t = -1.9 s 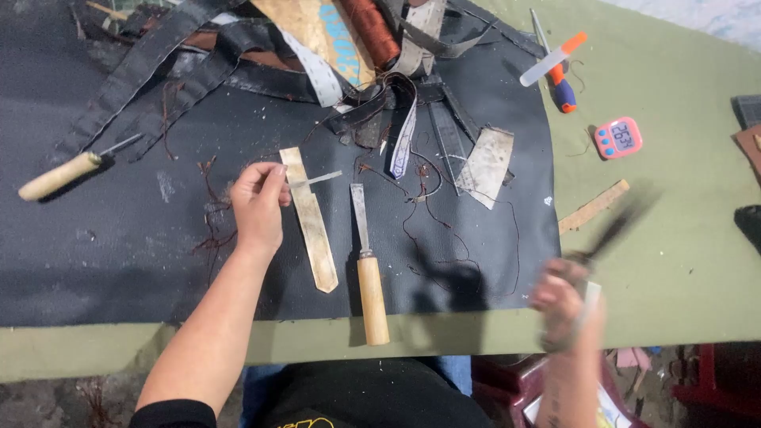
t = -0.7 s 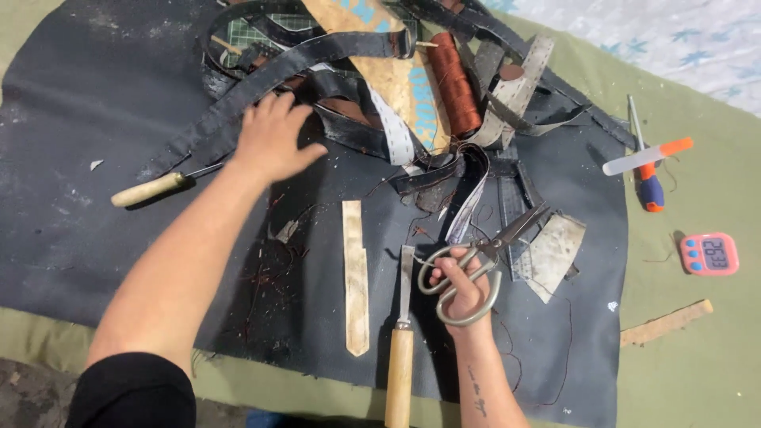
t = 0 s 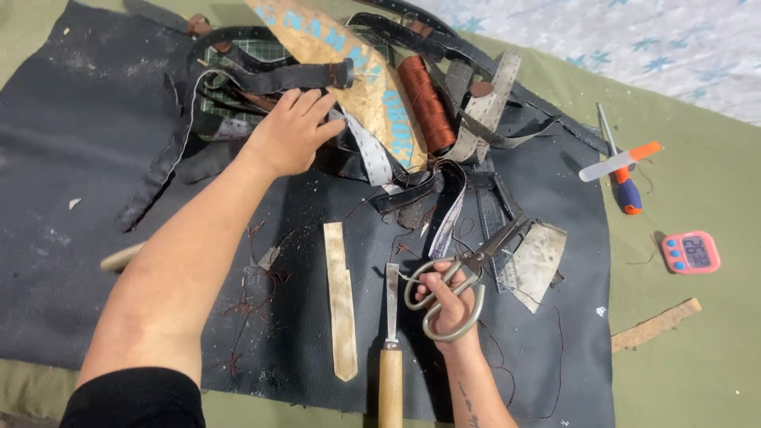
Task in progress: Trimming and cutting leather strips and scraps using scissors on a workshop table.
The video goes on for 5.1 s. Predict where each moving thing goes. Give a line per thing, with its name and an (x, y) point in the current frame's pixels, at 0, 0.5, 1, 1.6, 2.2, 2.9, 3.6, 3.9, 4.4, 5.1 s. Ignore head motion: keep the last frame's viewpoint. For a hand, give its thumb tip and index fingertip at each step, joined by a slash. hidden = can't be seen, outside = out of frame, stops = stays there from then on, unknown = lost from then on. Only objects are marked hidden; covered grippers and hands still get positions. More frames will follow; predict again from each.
large metal scissors: (466, 271) (467, 272) (470, 273) (479, 272) (481, 272) (505, 278) (477, 275) (505, 277) (512, 278) (503, 272)
small thin grey strip: (408, 278) (410, 277) (413, 274) (416, 269) (423, 272) (443, 273) hidden hidden hidden hidden
brown leather strip with dark backing: hidden hidden hidden (287, 77) (441, 111) (350, 294) (367, 317) (382, 311) (363, 262) (364, 233)
black strap with ring buckle and brown stitching: (220, 95) (247, 123) (186, 157) stops
long black strap with buckle end: (279, 78) (309, 61) (313, 114) stops
black strap with square end: (314, 110) (341, 108) (351, 110) (351, 110) hidden hidden hidden hidden hidden hidden
left hand: (314, 141)/(337, 124) (297, 74)/(298, 79) (335, 166)/(328, 136) (291, 93)/(296, 84) (438, 142)/(458, 136) (371, 310)/(356, 279) (402, 304)/(406, 281) (382, 345)/(385, 345) (250, 282)/(254, 274) (254, 227)/(255, 222)
right hand: (430, 275)/(435, 270) (432, 275)/(437, 270) (433, 271)/(439, 264) (443, 272)/(448, 266) (445, 278)/(448, 267) (480, 266)/(477, 263) (439, 278)/(448, 266) (466, 272)/(477, 260) (473, 275)/(487, 267) (464, 271)/(481, 267)

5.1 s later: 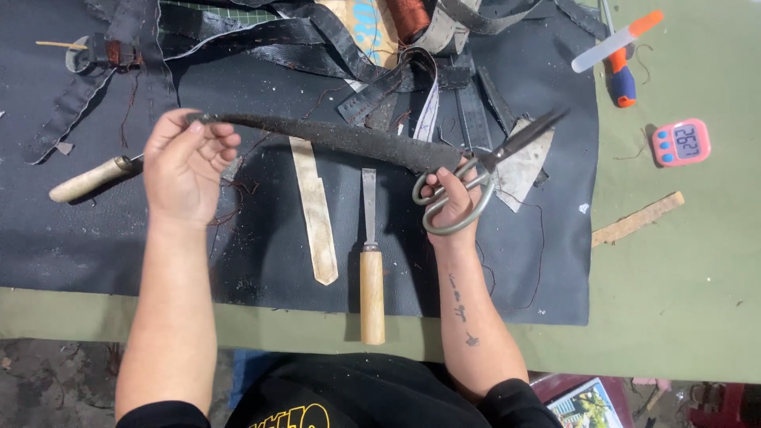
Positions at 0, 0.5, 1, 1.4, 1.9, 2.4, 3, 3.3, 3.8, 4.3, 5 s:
large metal scissors: (483, 168) (479, 172) (472, 168) (487, 176) (516, 242) (439, 244) (384, 274) (389, 277) (390, 286) stops
small thin grey strip: hidden (407, 147) (408, 156) (431, 166) (455, 226) (404, 256) (422, 244) stops
brown leather strip with dark backing: (333, 137) (307, 153) (284, 150) (296, 152) (285, 150) (287, 179) (296, 169) (295, 181) (302, 196) (300, 198) (306, 205)
left hand: (202, 128)/(202, 120) (221, 138)/(193, 105) (173, 130)/(158, 122) (322, 168)/(319, 159) (362, 181)/(362, 157) (345, 167)/(345, 165) (310, 162)/(316, 169) (303, 168)/(309, 177) (316, 177)/(324, 192) (316, 180)/(317, 187) (333, 193)/(331, 209)
right hand: (442, 170)/(461, 165) (446, 160)/(450, 165) (443, 159)/(441, 161) (465, 168)/(457, 167) (484, 237)/(473, 237) (431, 305)/(409, 248) (402, 345)/(367, 282) (417, 351)/(370, 291) (425, 356)/(373, 303) (427, 366)/(378, 310) (428, 365)/(375, 309)

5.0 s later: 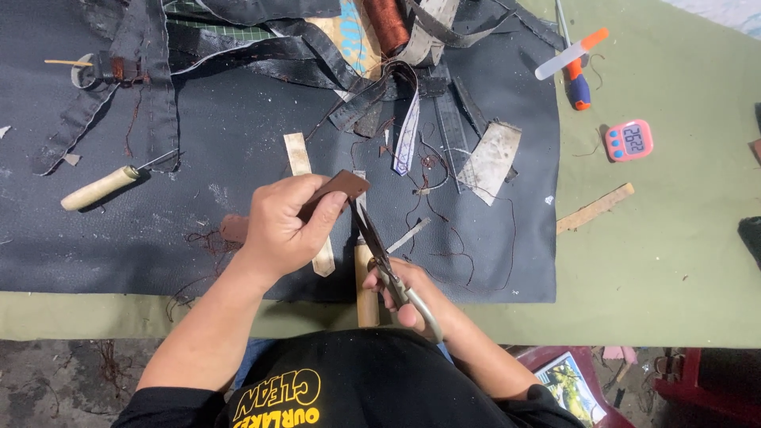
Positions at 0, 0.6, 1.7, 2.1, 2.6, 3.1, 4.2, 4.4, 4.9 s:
large metal scissors: (385, 269) (396, 272) (393, 280) (396, 280) (392, 281) (390, 286) (390, 287) (390, 284) (403, 259)
brown leather strip with dark backing: (315, 202) (328, 220) (331, 227) (333, 230) (330, 236) (333, 243) (336, 249) (338, 248) (266, 169)
left hand: (338, 191)/(335, 205) (369, 192)/(358, 223) (365, 204)/(361, 229) (372, 205)/(367, 232) (373, 213)/(359, 236) (373, 218)/(357, 242) (371, 221)/(366, 245) (372, 222)/(368, 244) (244, 127)/(248, 131)
right hand: (420, 328)/(372, 290) (436, 339)/(376, 293) (425, 326)/(376, 296) (428, 333)/(375, 295) (421, 328)/(373, 297) (417, 331)/(375, 299) (413, 323)/(376, 302) (414, 317)/(383, 309) (415, 310)/(372, 269)

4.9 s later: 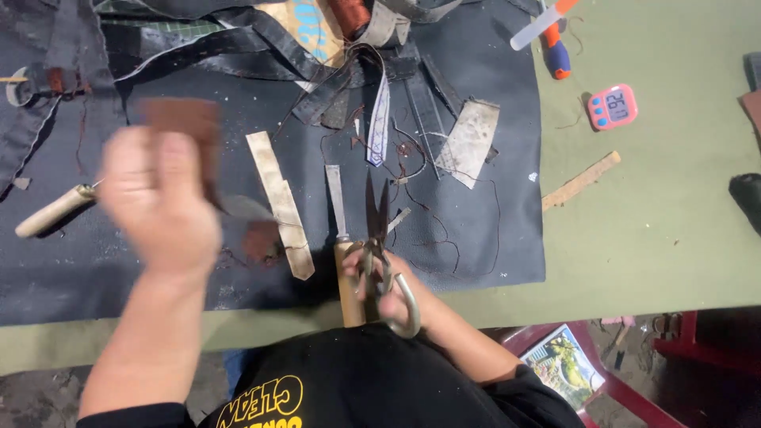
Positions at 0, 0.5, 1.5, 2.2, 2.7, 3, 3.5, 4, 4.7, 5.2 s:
large metal scissors: (377, 256) (429, 209) (365, 212) (322, 193) (323, 200) (311, 197) (328, 205) (378, 207) stops
brown leather strip with dark backing: (208, 178) (148, 80) (249, 91) (257, 68) (262, 69) (269, 70) (273, 78) (170, 31) outside outside
left hand: (174, 135)/(183, 139) outside/(99, 55) (248, 159)/(208, 130) (241, 151)/(241, 151) (243, 157)/(233, 159) (245, 161)/(250, 180) (241, 170)/(238, 166) (64, 15)/(49, 22) (314, 52)/(322, 45) outside
right hand: (390, 309)/(348, 268) (420, 225)/(441, 222) (368, 233)/(354, 222) (315, 214)/(317, 211) (309, 211)/(321, 205) (311, 215)/(317, 203) (319, 230)/(329, 203) (363, 234)/(375, 212) (359, 238)/(376, 220) (360, 237)/(376, 219)

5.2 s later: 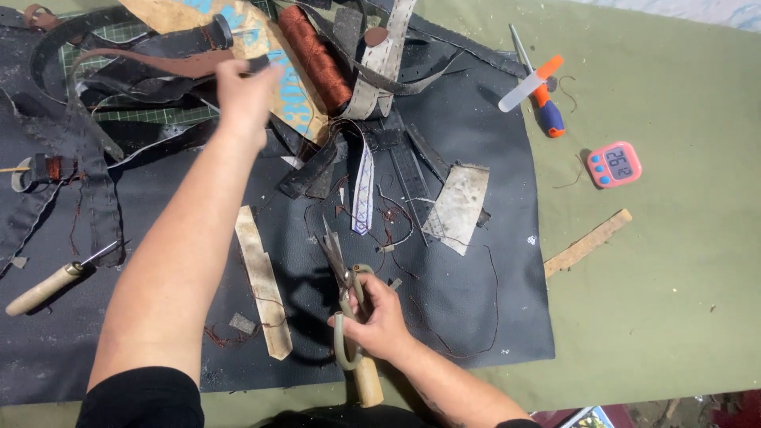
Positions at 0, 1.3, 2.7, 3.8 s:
large metal scissors: (346, 289) (346, 293) (358, 228) (358, 228)
brown leather strip with dark backing: (143, 59) hidden (241, 150) (261, 195)
tan pattern piece with blue lettering: (271, 65) hidden (323, 186) (239, 130)
right hand: (331, 319)/(349, 299) (336, 312)/(348, 285) (368, 260)/(369, 251) (263, 252)/(269, 204)

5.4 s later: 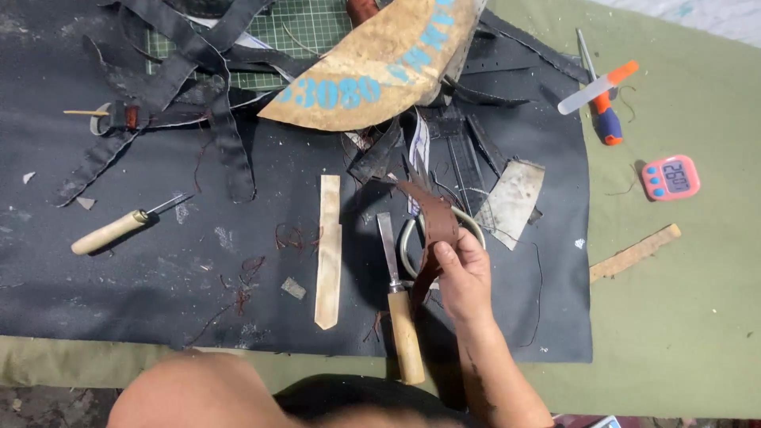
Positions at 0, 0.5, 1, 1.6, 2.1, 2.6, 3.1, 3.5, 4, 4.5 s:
brown leather strip with dark backing: (435, 224) (438, 235) (430, 231) (338, 213) (314, 226) (338, 219) (310, 237) (309, 239) (308, 237) (306, 246)
right hand: (441, 241)/(438, 235) (443, 246)/(439, 241) (431, 244)/(439, 220) (367, 260)/(371, 230) (372, 272)/(374, 238) (427, 231)/(424, 220) (404, 242)/(404, 235) (397, 242)/(396, 237) (393, 244)/(394, 244) (389, 260)/(386, 260)

